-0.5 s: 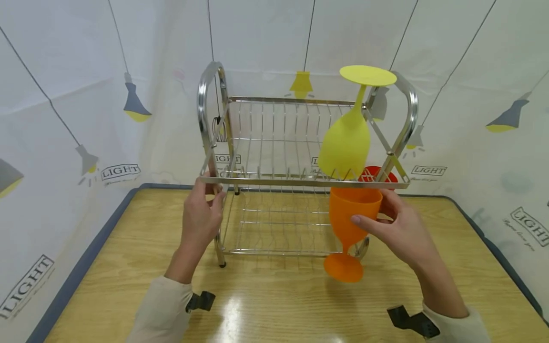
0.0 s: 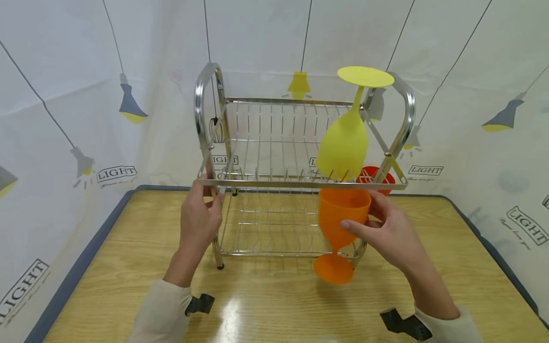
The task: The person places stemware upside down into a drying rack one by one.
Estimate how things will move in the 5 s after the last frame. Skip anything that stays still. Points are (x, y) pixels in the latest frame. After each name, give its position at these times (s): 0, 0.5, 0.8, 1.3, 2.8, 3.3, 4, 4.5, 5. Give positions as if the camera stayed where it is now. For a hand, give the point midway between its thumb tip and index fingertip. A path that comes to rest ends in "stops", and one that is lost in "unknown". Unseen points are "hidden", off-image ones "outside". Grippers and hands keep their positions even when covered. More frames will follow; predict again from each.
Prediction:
orange plastic goblet: (340, 223) (327, 225) (324, 226) (322, 229) (305, 228) (291, 231) (291, 233) (310, 238) (317, 236)
left hand: (222, 185) (211, 187) (234, 203) (280, 226) (298, 223) (295, 228) (300, 238) (300, 233) (307, 238)
right hand: (344, 203) (332, 208) (329, 212) (324, 219) (317, 240) (317, 234) (311, 236) (311, 245) (306, 240)

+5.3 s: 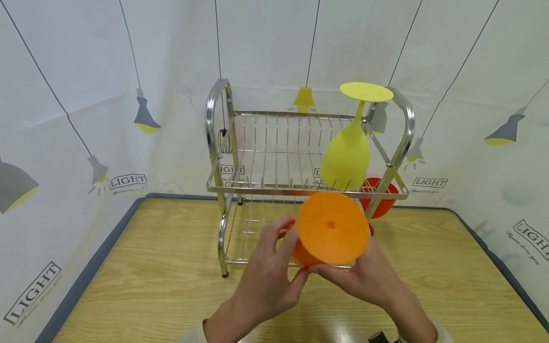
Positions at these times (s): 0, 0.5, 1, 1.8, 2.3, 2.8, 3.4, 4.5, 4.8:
orange plastic goblet: (321, 238) (322, 226) (337, 216) (354, 168) (344, 147) (330, 132) (317, 129) (307, 137) (306, 140)
left hand: (310, 243) (310, 241) (291, 243) (256, 226) (236, 212) (227, 195) stops
right hand: (313, 244) (317, 234) (333, 218) (347, 169) (341, 148) (327, 135) (314, 131) (304, 142) (304, 143)

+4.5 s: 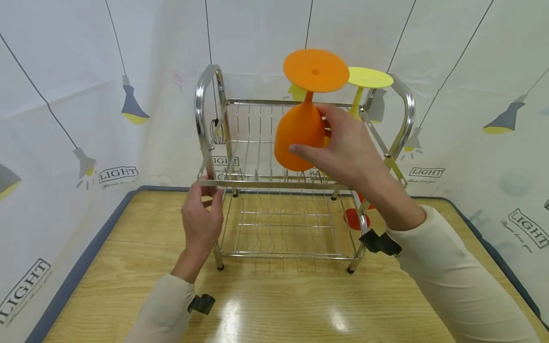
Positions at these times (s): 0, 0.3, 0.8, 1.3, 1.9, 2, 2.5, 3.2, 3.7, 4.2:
right hand: (299, 133) (299, 134) (300, 138) (300, 138) (302, 134) (303, 132) (315, 116) (362, 125) (390, 142) (403, 158)

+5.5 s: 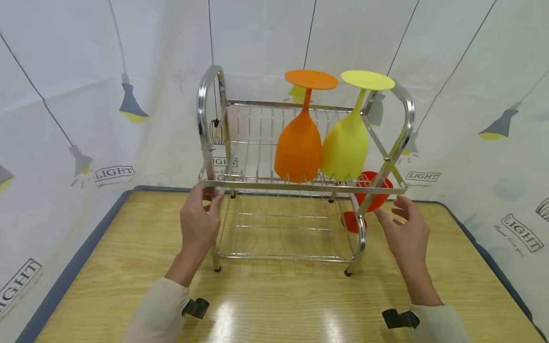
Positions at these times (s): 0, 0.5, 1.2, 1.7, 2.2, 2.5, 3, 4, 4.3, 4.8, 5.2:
red plastic goblet: (370, 195) (370, 195) (368, 194) (370, 194) (377, 195) (386, 200) (397, 205) (402, 218) (398, 223) (390, 227) (373, 230)
right hand: (383, 200) (377, 192) (368, 190) (368, 190) (376, 190) (383, 192) (391, 195) (396, 208) (390, 210) (381, 211) (364, 214)

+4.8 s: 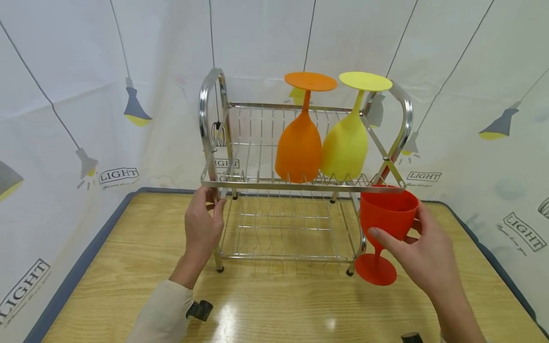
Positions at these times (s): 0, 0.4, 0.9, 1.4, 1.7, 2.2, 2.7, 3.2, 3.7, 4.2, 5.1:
red plastic goblet: (385, 223) (368, 226) (342, 226) (319, 232) (303, 232) (295, 240) (300, 246) (297, 240) (290, 245) (289, 245) (295, 241)
left hand: (225, 192) (225, 193) (224, 193) (242, 210) (268, 225) (284, 233) (287, 229) (291, 234) (286, 239) (290, 239) (300, 242)
right hand: (381, 210) (364, 213) (340, 212) (317, 222) (302, 224) (298, 237) (305, 241) (306, 244) (308, 245) (305, 245) (303, 243)

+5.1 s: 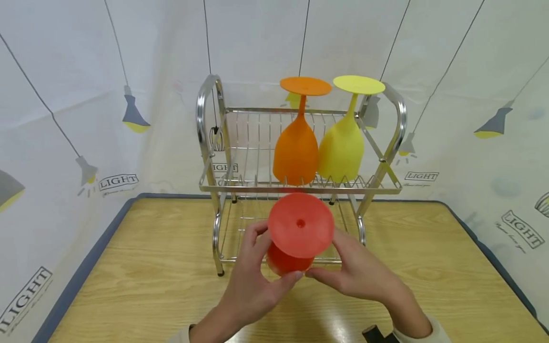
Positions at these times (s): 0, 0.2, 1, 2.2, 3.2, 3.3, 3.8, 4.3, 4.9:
red plastic goblet: (293, 243) (293, 241) (289, 228) (252, 145) (250, 124) (251, 127) (253, 139) stops
left hand: (299, 244) (298, 242) (289, 233) (253, 149) (251, 129) (252, 131) (253, 142) (249, 141) (249, 147)
right hand: (302, 245) (312, 238) (350, 207) (361, 198) stops

